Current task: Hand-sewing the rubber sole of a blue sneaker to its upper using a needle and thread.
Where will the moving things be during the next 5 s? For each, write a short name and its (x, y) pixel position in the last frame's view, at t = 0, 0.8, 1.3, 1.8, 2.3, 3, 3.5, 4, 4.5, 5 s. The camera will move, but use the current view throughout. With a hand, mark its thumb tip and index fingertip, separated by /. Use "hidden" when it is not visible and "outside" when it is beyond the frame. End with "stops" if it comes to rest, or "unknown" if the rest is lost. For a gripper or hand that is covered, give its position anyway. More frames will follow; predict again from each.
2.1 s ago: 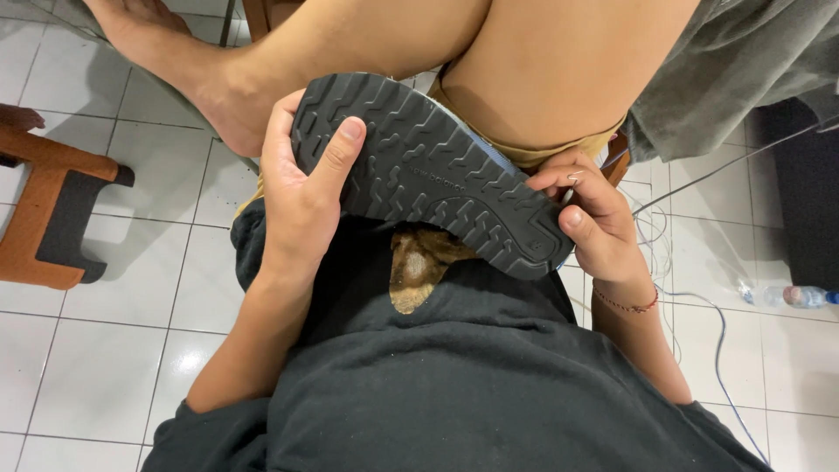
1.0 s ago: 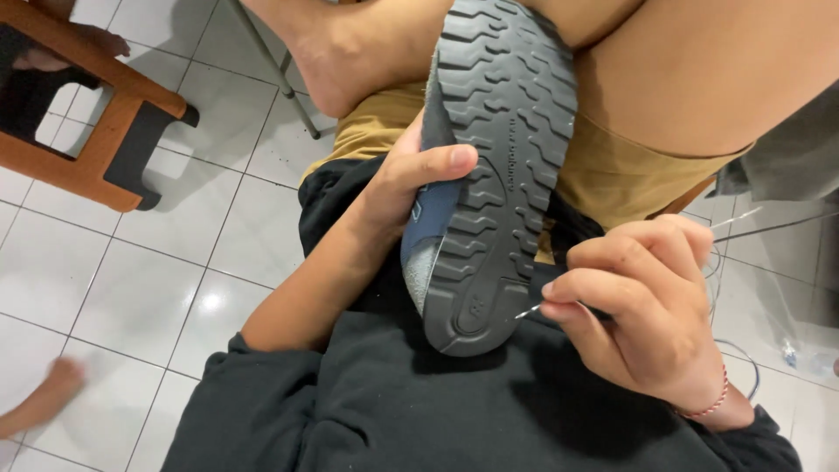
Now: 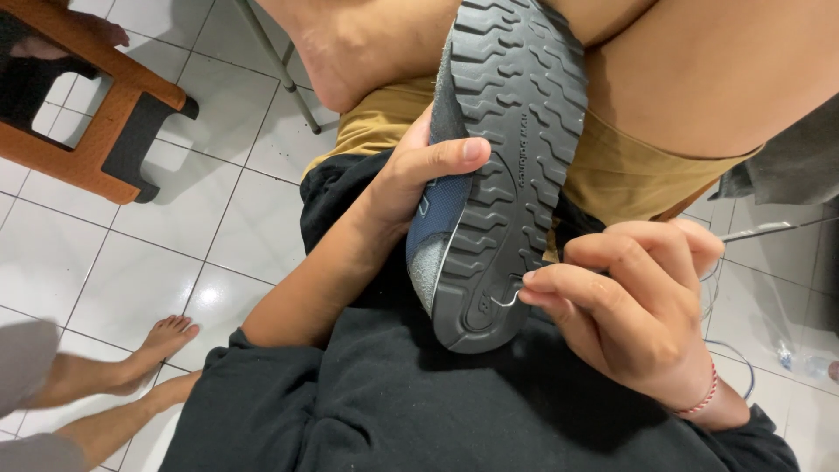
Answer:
blue sneaker with dark rubber sole: (502, 168) (502, 168) (502, 166) (501, 166) (501, 166) (502, 166) (487, 154) (540, 143) (500, 130) (492, 132)
double-ended metal hook needle tool: (642, 262) (640, 265) (656, 271) (645, 264) (655, 272) (625, 273) (636, 356) (674, 336) (656, 323) (642, 264)
left hand: (484, 144)/(509, 99) (487, 145)/(512, 104) (485, 143)/(512, 100) (485, 145)/(511, 104) (487, 145)/(513, 97) (487, 145)/(513, 98) (489, 170)/(474, 57) (506, 229)/(513, 40) (477, 128)/(490, 64) (458, 103)/(497, 65)
right hand: (536, 285)/(535, 279) (528, 290)/(533, 282) (536, 285)/(533, 286) (532, 288)/(532, 285) (535, 287)/(529, 284) (565, 343)/(543, 257) (554, 358)/(575, 328) (614, 311)/(636, 314) (578, 301)/(600, 276) (600, 276)/(585, 268)

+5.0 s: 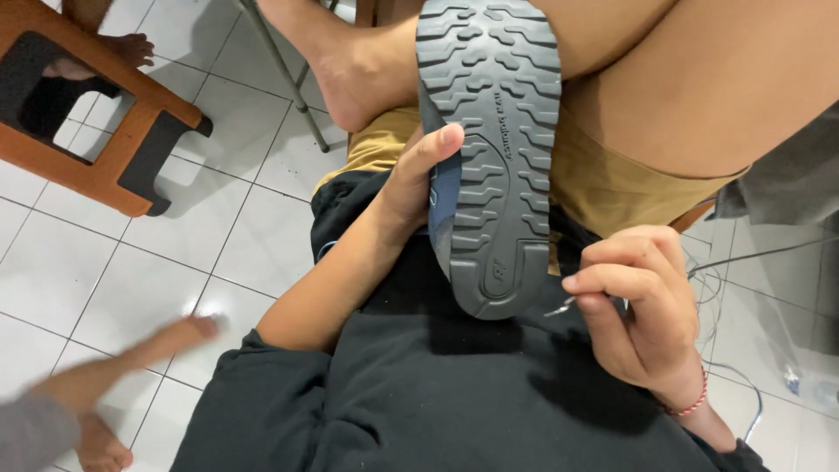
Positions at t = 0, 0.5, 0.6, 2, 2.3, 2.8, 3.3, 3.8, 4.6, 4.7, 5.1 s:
double-ended metal hook needle tool: (629, 279) (628, 256) (629, 257) (646, 263) (647, 263) stops
right hand: (590, 290)/(577, 283) (574, 260)/(567, 265) (574, 256)/(564, 262) (570, 258)/(556, 270) (568, 261)/(556, 271) (570, 259)/(550, 269) (568, 253)/(556, 266) (564, 257)/(555, 269) (564, 251)/(558, 265) (558, 256)/(556, 269) (568, 252)/(555, 266)

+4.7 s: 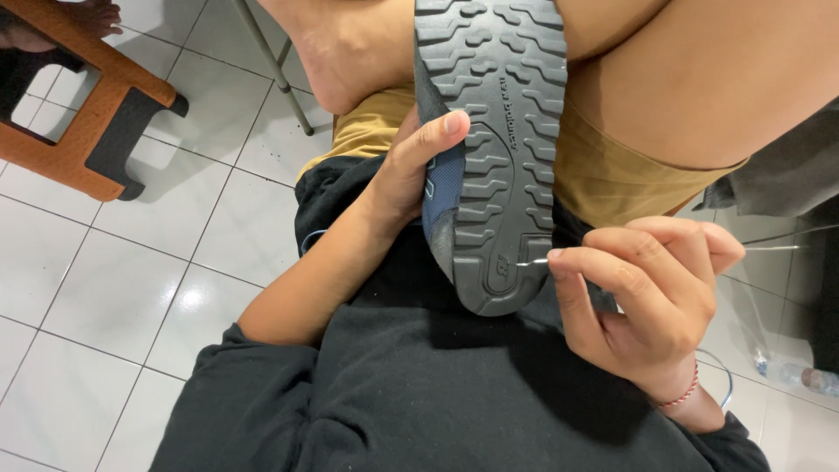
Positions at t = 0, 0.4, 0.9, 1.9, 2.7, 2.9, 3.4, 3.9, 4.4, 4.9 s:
right hand: (562, 250)/(558, 263) (572, 246)/(558, 260) (583, 245)/(577, 260) (563, 249)/(557, 260) (576, 240)/(564, 253) (567, 241)/(565, 257) (563, 244)/(558, 258) (563, 246)/(558, 260) (570, 243)/(561, 259) (560, 244)/(559, 260)

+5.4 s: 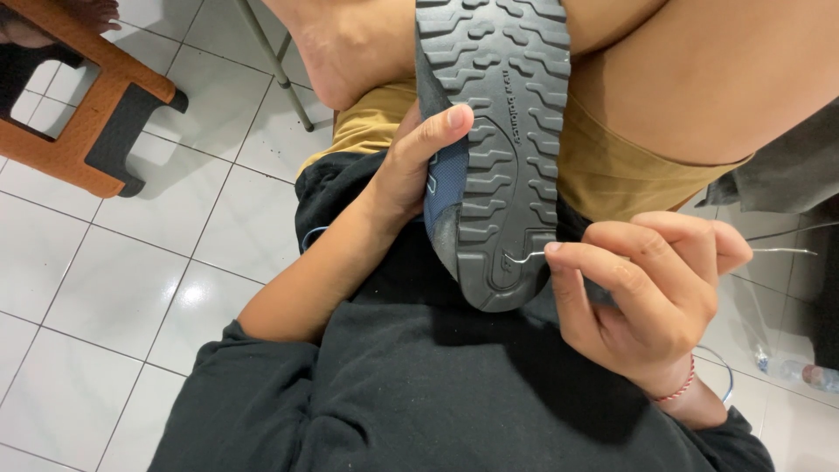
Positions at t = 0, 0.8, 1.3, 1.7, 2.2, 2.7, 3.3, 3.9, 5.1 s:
blue sneaker with dark rubber sole: (493, 139) (494, 139) (495, 140) (496, 139) (494, 140) (494, 140) (493, 143) (494, 141) (419, 77)
double-ended metal hook needle tool: (661, 252) (668, 253) (658, 251) (661, 251) (662, 251) (667, 255) (654, 250) (656, 247) (606, 260)
left hand: (467, 108)/(500, 69) (468, 108)/(500, 66) (468, 109)/(501, 67) (468, 106)/(501, 66) (467, 110)/(500, 70) (467, 108)/(504, 69) (469, 112)/(502, 71) (468, 109)/(503, 68) (462, 78)/outside
right hand: (565, 238)/(555, 254) (577, 235)/(567, 251) (562, 234)/(557, 251) (564, 238)/(559, 251) (562, 237)/(558, 251) (568, 240)/(558, 252) (562, 251)/(548, 260) (562, 237)/(559, 253) (520, 267)/(545, 262)

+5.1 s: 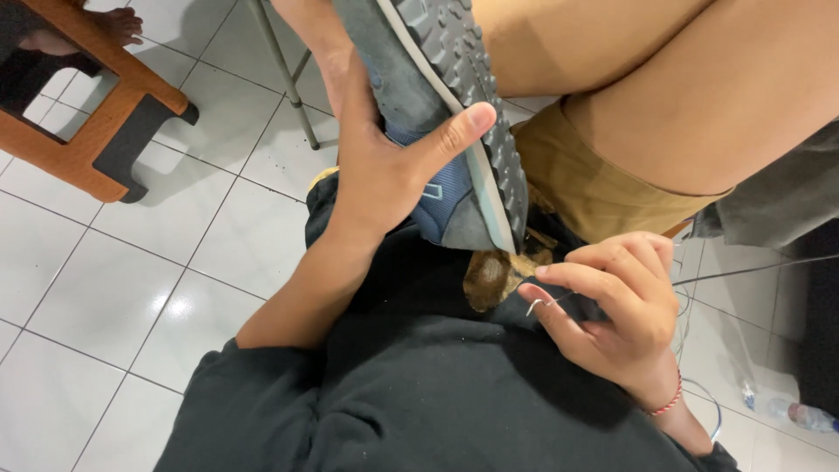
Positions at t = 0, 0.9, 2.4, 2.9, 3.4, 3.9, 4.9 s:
blue sneaker with dark rubber sole: (443, 105) (489, 145) (483, 147) (492, 151) (514, 164) stops
double-ended metal hook needle tool: (603, 278) (620, 354) (715, 292) (635, 296) (632, 289) (629, 281) (616, 283)
left hand: (482, 108)/(418, 33) (465, 171)/(485, 132) (449, 166)/(477, 144) (460, 171)/(495, 134) (480, 189)/(509, 147) stops
right hand: (524, 282)/(547, 278) (563, 323)/(571, 319) (814, 470)/(725, 290) (639, 324)/(636, 283) (611, 292)/(597, 282) (624, 262)/(580, 276) (598, 269)/(564, 281)

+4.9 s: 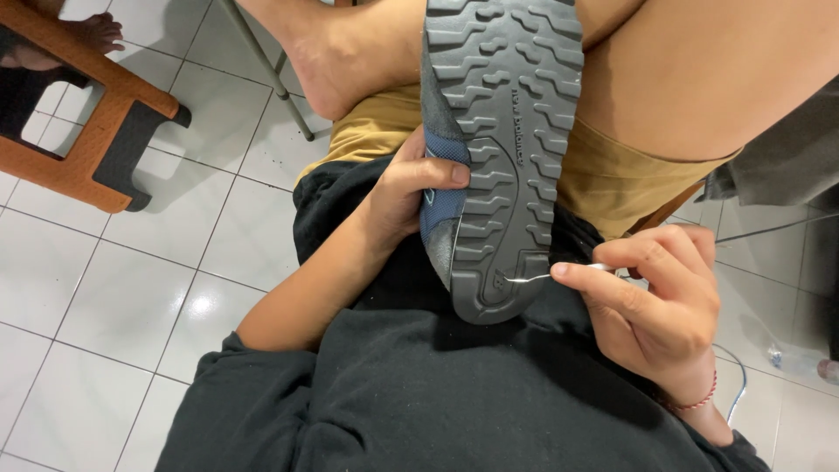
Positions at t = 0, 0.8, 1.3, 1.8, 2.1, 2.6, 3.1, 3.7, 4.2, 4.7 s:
blue sneaker with dark rubber sole: (498, 148) (499, 146) (499, 148) (499, 148) (498, 148) (496, 144) (462, 140) (425, 104) stops
double-ended metal hook needle tool: (616, 270) (622, 261) (621, 271) (624, 262) (622, 262) (621, 267) (627, 257) (532, 169) (513, 187) (505, 187)
left hand: (462, 175)/(495, 128) (461, 172)/(493, 127) (461, 175)/(495, 125) (461, 174)/(495, 129) (461, 175)/(495, 129) (459, 169)/(487, 124) (426, 148)/(463, 115) (387, 86)/(421, 85) stops
right hand: (596, 255)/(559, 271) (607, 239)/(563, 258) (584, 258)/(561, 272) (587, 251)/(564, 259) (588, 253)/(562, 261) (591, 265)/(577, 267) (605, 249)/(609, 236) (538, 155)/(516, 133) (517, 182)/(489, 137) (513, 188)/(486, 158)

